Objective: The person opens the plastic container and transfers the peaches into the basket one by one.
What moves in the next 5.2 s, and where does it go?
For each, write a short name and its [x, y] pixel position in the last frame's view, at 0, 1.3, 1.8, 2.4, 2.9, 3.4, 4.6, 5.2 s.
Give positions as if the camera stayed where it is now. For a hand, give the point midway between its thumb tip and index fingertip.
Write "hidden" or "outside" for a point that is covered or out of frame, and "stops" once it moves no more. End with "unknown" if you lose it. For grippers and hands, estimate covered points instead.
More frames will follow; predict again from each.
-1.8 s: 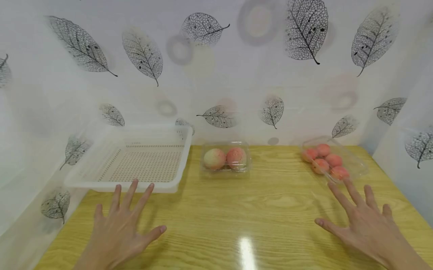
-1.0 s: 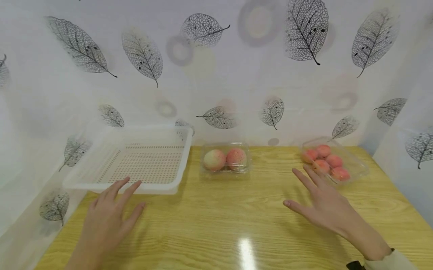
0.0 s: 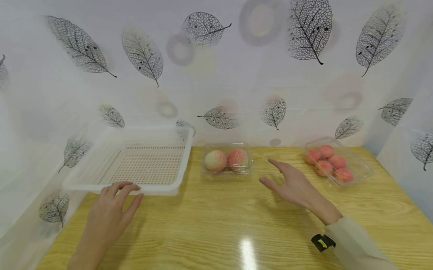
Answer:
clear plastic clamshell container: [227, 161] [226, 161] [226, 161] [231, 166] [235, 171] [238, 175] [241, 181] [240, 181]
red-pink peach: [237, 159] [237, 159] [237, 159] [242, 165] [247, 169] [250, 174] [254, 180] [253, 180]
left hand: [140, 193] [143, 189] [142, 189] [142, 190] [142, 190] [141, 190] [200, 206] [207, 204]
right hand: [265, 168] [249, 150] [247, 154] [255, 160] [259, 165] [263, 170] [268, 177] [262, 176]

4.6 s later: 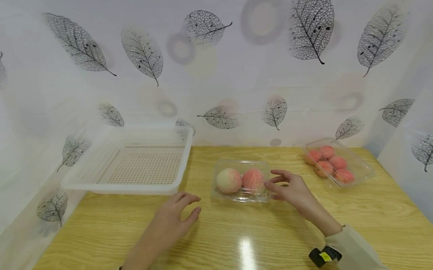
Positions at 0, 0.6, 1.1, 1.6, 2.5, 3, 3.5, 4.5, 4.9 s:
left hand: [199, 206] [206, 204] [212, 199] [211, 197] [215, 196] stops
right hand: [268, 178] [262, 177] [254, 187] [253, 192] stops

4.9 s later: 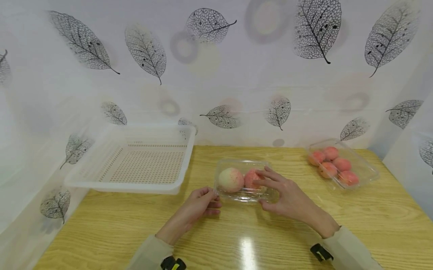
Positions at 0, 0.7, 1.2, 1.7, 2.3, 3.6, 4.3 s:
left hand: [218, 195] [218, 196] [217, 196] [217, 196] [217, 196] [212, 187] [214, 187]
right hand: [258, 192] [258, 191] [266, 193] [276, 200] [274, 199] [273, 196] [273, 176]

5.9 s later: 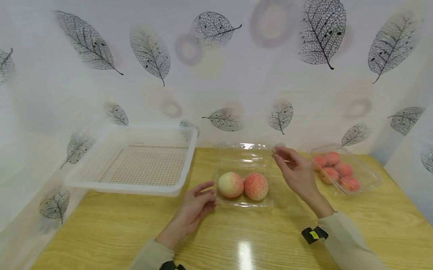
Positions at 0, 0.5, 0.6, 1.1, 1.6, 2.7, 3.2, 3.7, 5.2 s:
left hand: [215, 189] [214, 190] [214, 190] [214, 190] [214, 190] [213, 194] [213, 194] [209, 204] [147, 188]
right hand: [275, 154] [274, 155] [274, 155] [273, 155] [272, 157] [268, 166] [267, 166] [268, 169] [253, 186]

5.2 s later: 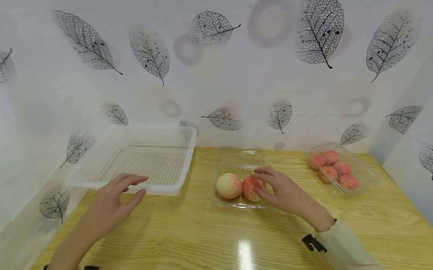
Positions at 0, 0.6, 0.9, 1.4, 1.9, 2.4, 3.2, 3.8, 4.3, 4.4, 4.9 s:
red-pink peach: [254, 187] [254, 187] [255, 188] [255, 187] [254, 187] [254, 186] [254, 181] [252, 180] [246, 176] [244, 175] [236, 173]
left hand: [147, 187] [139, 193] [142, 189] [142, 189] [142, 190] [141, 189] [137, 189] stops
right hand: [252, 185] [251, 186] [251, 187] [249, 189] [249, 187] [249, 187] [251, 183] [249, 181] [243, 178] [241, 178] [233, 175]

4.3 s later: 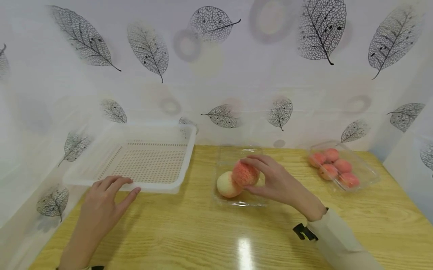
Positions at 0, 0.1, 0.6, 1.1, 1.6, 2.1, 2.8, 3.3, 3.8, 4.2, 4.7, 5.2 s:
red-pink peach: [246, 174] [244, 173] [236, 171] [229, 167] [222, 168] [212, 164] [198, 161] [187, 161] [176, 159] [168, 162] [162, 164] [156, 167]
left hand: [135, 187] [136, 187] [136, 187] [136, 187] [136, 188] [136, 187] [136, 187] [127, 187] [120, 187] stops
right hand: [243, 176] [241, 176] [233, 174] [224, 170] [218, 171] [209, 167] [194, 165] [184, 164] [172, 162] [163, 165] [157, 166] [150, 169]

